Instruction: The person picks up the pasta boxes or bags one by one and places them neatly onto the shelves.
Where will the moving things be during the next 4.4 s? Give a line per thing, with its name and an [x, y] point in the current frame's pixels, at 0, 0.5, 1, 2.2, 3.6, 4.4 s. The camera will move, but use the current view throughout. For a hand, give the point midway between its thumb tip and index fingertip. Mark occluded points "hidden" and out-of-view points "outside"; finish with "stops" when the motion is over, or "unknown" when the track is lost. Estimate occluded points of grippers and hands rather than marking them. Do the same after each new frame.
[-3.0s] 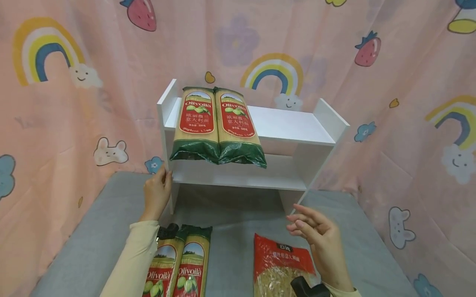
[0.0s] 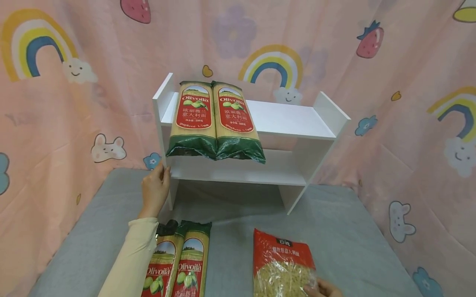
red bag of fusilli pasta: [283, 273] [284, 273] [285, 272] [283, 273] [292, 259] [312, 230]

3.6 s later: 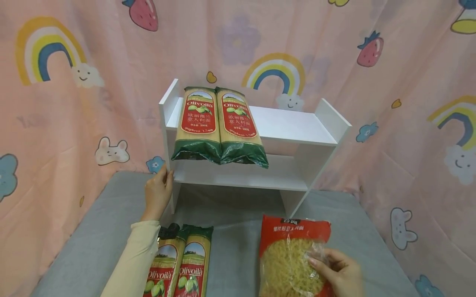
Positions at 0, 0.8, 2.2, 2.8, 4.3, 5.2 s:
red bag of fusilli pasta: [295, 263] [314, 234] [314, 136] [298, 124] [291, 123] [291, 123]
right hand: [314, 250] [341, 217] [344, 115] [325, 102] [338, 155] [292, 223]

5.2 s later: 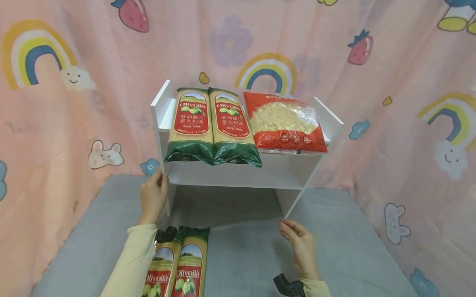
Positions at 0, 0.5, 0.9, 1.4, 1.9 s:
right hand: [287, 221] [246, 259] [222, 282] [212, 292] [205, 296]

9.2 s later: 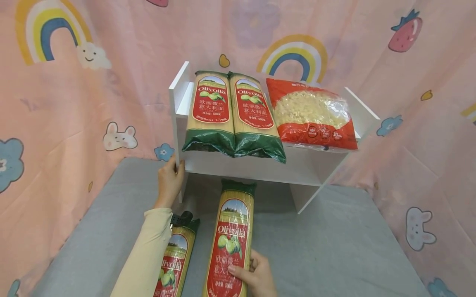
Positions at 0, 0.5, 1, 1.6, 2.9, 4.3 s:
green and gold Olivoila spaghetti pack: [231, 244] [229, 233] [226, 225] [224, 210] [222, 190] [221, 173]
right hand: [237, 256] [236, 243] [234, 231] [233, 208] [235, 196] [234, 195]

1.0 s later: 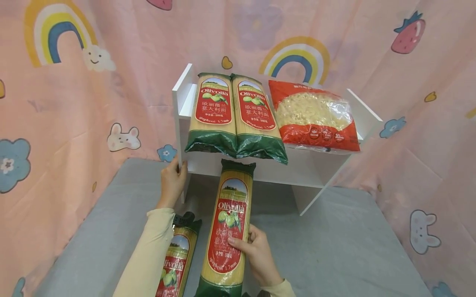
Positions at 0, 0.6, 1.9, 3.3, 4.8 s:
green and gold Olivoila spaghetti pack: [228, 225] [226, 211] [224, 191] [223, 174] [219, 163]
right hand: [236, 232] [235, 209] [237, 197] [235, 196] [240, 213]

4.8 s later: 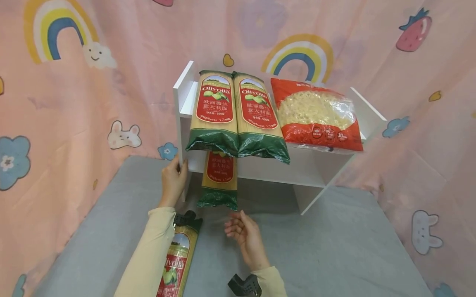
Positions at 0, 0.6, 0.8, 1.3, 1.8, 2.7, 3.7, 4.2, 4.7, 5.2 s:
green and gold Olivoila spaghetti pack: [174, 266] [174, 266] [174, 266] [174, 266] [174, 266] [174, 270] [176, 272] [194, 271] [197, 271] [198, 272]
right hand: [241, 212] [202, 262] [196, 269] [189, 266] [192, 267] [194, 269] [191, 265] [211, 261] [204, 276] [206, 279]

